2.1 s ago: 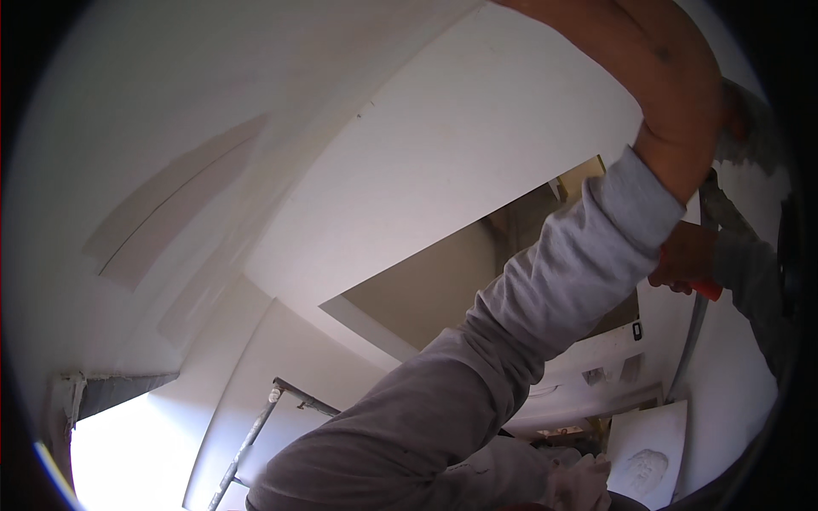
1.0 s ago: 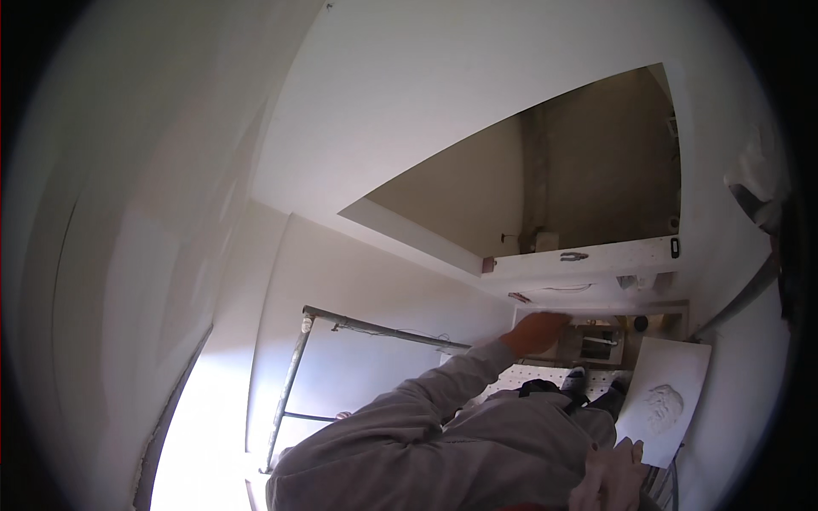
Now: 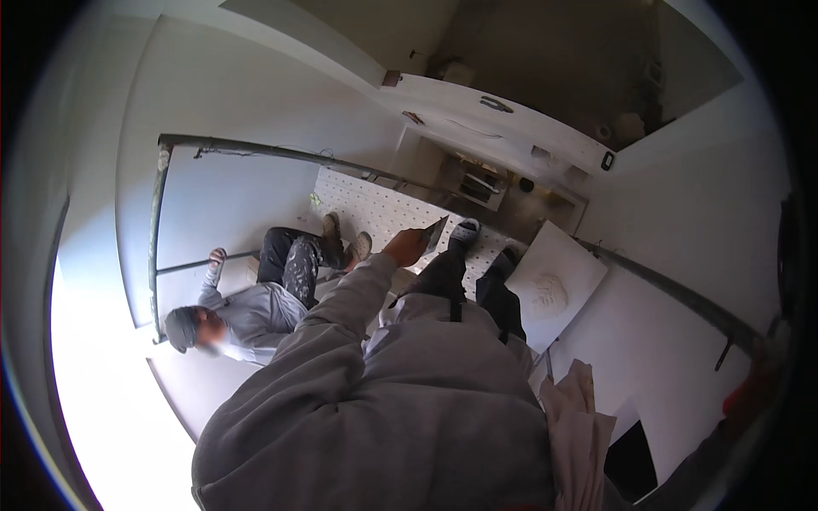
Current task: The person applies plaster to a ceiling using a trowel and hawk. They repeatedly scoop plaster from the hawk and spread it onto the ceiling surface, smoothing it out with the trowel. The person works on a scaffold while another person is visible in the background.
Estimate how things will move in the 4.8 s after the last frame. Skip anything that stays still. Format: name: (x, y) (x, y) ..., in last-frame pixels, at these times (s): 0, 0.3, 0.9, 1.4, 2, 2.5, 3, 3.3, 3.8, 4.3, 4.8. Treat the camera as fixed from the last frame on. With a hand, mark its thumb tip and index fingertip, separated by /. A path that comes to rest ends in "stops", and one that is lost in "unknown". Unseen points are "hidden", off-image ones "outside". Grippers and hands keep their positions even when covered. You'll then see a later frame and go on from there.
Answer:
flat rectangular metal scraper blade: (436, 234) (406, 257) (399, 287) (377, 287) (362, 280) (360, 269) (317, 176) (280, 181) (196, 233) hidden (112, 251)
putty knife with orange handle: hidden (775, 345) hidden hidden (461, 30) (315, 9) (294, 16) (273, 32) (266, 25) (260, 6) (238, 33)
left hand: (423, 241)/(421, 243) (403, 269)/(401, 269) (394, 288)/(396, 293) (372, 287)/(375, 293) (356, 284)/(363, 283) (357, 280)/(355, 277) (312, 198)/(311, 190) (288, 207)/(284, 200) (218, 235)/(202, 247) unknown

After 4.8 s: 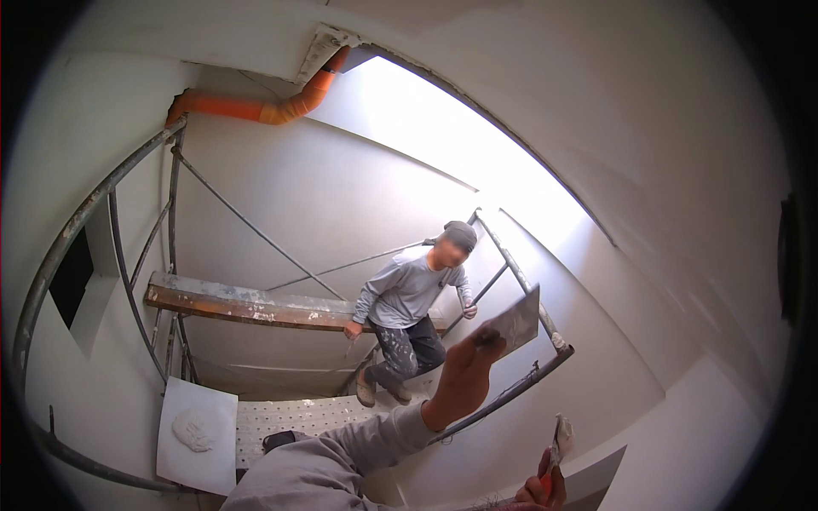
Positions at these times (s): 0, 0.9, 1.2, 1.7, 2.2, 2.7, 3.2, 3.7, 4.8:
flat rectangular metal scraper blade: (511, 327) (515, 264) (451, 421) (487, 444) (464, 442) (483, 456) (506, 470) (465, 424) (507, 429)
putty knife with orange handle: (556, 457) (555, 469) (554, 464) (511, 468) (489, 461) (500, 487) (486, 506) (511, 491) (546, 457)
left hand: (496, 350)/(508, 332) (505, 273)/(503, 260) (441, 405)/(449, 409) (477, 430)/(483, 436) (457, 424)/(459, 427) (483, 435)/(488, 442) (494, 481)/(517, 462) (447, 434)/(461, 430) (486, 430)/(510, 420)
right hand: (558, 469)/(546, 461) (564, 475)/(559, 463) (553, 465)/(555, 457) (498, 462)/(516, 441) (487, 483)/(496, 456) (508, 494)/(499, 498) (497, 501)/(489, 507) (519, 492)/(508, 482) (545, 460)/(539, 456)

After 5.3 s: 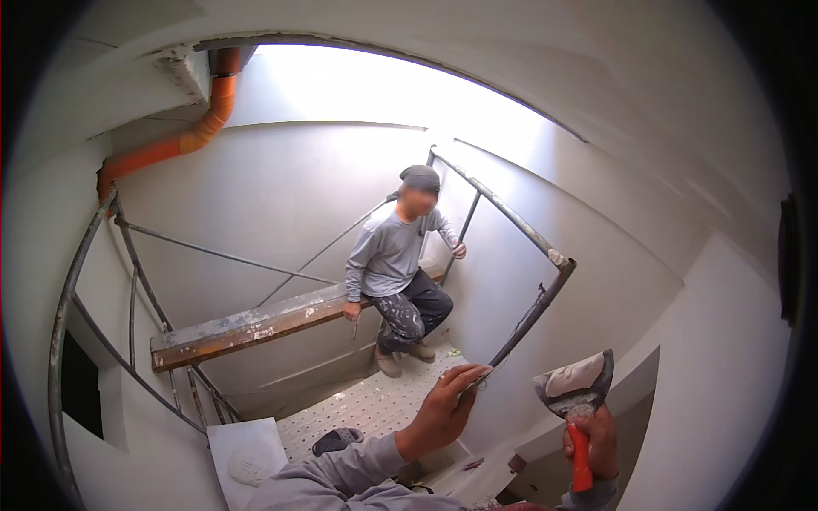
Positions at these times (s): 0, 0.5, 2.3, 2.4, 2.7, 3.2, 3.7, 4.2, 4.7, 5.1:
flat rectangular metal scraper blade: (478, 379) (468, 381) (513, 394) (515, 393) (523, 383) (496, 339) (440, 89) (460, 86) (459, 74) (290, 27)
putty knife with orange handle: (579, 411) (571, 410) (582, 406) (582, 405) (571, 392) (622, 418) (602, 424) (603, 428) (602, 425) (587, 406)
left hand: (473, 391)/(487, 369) (467, 390)/(479, 368) (485, 405)/(513, 383) (486, 407)/(515, 383) (492, 399)/(529, 374) (473, 325)/(492, 323) (403, 90)/(425, 78) (434, 83)/(456, 73) (417, 67)/(438, 60) (283, 28)/(284, 26)
right hand: (584, 417)/(577, 409) (576, 417)/(568, 409) (586, 417)/(577, 402) (585, 417)/(576, 401) (571, 405)/(563, 389) (629, 417)/(622, 415) (608, 429)/(604, 431) (608, 431)/(603, 433) (610, 428)/(603, 432) (595, 412)/(585, 411)

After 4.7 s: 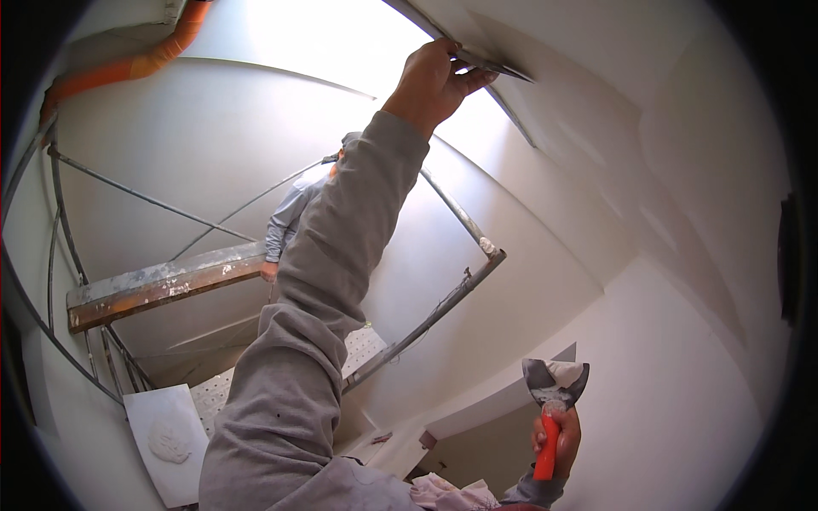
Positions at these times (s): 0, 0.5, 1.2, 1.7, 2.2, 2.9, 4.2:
flat rectangular metal scraper blade: (492, 65) outside (460, 105) (493, 73) outside hidden (492, 156)
putty knife with orange handle: (553, 408) (541, 391) (531, 393) (539, 407) (537, 398) (523, 376) (610, 395)
left hand: (454, 42)/(475, 44) outside (426, 90)/(446, 84) (464, 58)/(484, 57) outside unknown
right hand: (562, 410)/(554, 414) (549, 396)/(539, 395) (540, 396)/(534, 397) (546, 410)/(544, 415) (545, 401)/(537, 401) (530, 377)/(525, 376) (607, 391)/(597, 384)

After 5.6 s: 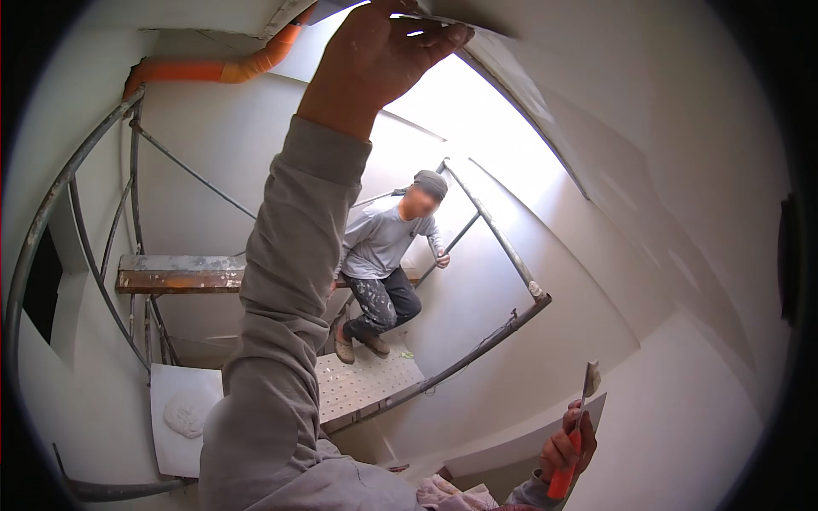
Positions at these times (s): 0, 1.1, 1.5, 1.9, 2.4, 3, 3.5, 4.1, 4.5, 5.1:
flat rectangular metal scraper blade: (454, 18) (524, 289) (526, 383) (506, 205) (547, 126) (453, 30) outside outside (282, 9) outside
putty knife with orange handle: (579, 415) (553, 378) (529, 418) (598, 420) (593, 431) (569, 412) (557, 389) (553, 382) (539, 371) (540, 381)
right hand: (588, 417)/(575, 403) (557, 389)/(548, 389) (516, 406)/(508, 417) (600, 419)/(594, 412) (598, 434)/(593, 424) (574, 414)/(567, 404) (562, 397)/(551, 389) (550, 399)/(541, 402) (543, 386)/(537, 392) (543, 395)/(535, 401)

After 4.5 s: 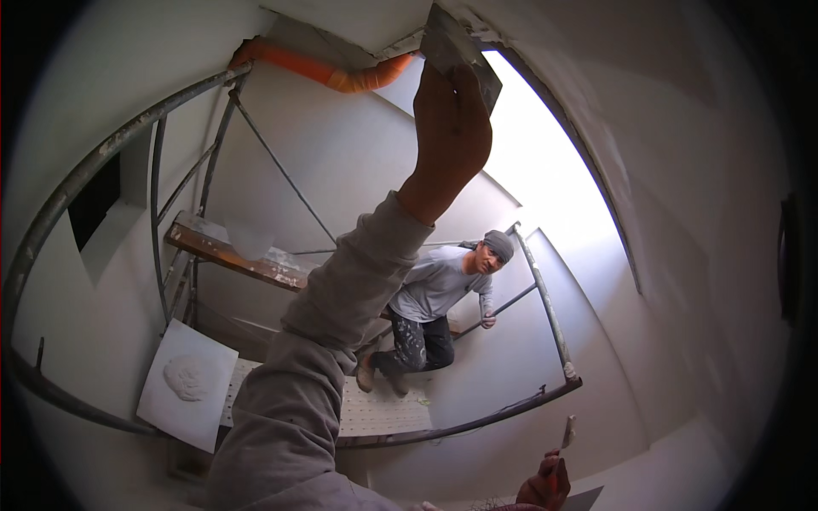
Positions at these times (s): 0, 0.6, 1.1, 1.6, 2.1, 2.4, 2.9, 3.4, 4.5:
flat rectangular metal scraper blade: (460, 54) (499, 48) (503, 275) (492, 391) (518, 71) (530, 80) (525, 70) (499, 86) (476, 82)
putty knife with orange handle: (562, 448) (561, 458) (549, 463) (571, 483) (575, 477) (581, 480) (580, 484) (575, 475) (570, 473)
left hand: (462, 99)/(476, 80) (514, 87)/(516, 61) (495, 315)/(504, 274) (478, 392)/(502, 379) (543, 97)/(520, 67) (552, 102)/(533, 79) (555, 99)/(526, 59) (523, 114)/(513, 91) (491, 99)/(490, 94)
right hand: (561, 463)/(555, 468) (559, 471)/(551, 474) (545, 477)/(536, 477) (557, 493)/(548, 488) (572, 486)/(564, 474) (578, 490)/(572, 477) (578, 491)/(571, 478) (569, 486)/(560, 474) (568, 480)/(561, 471)

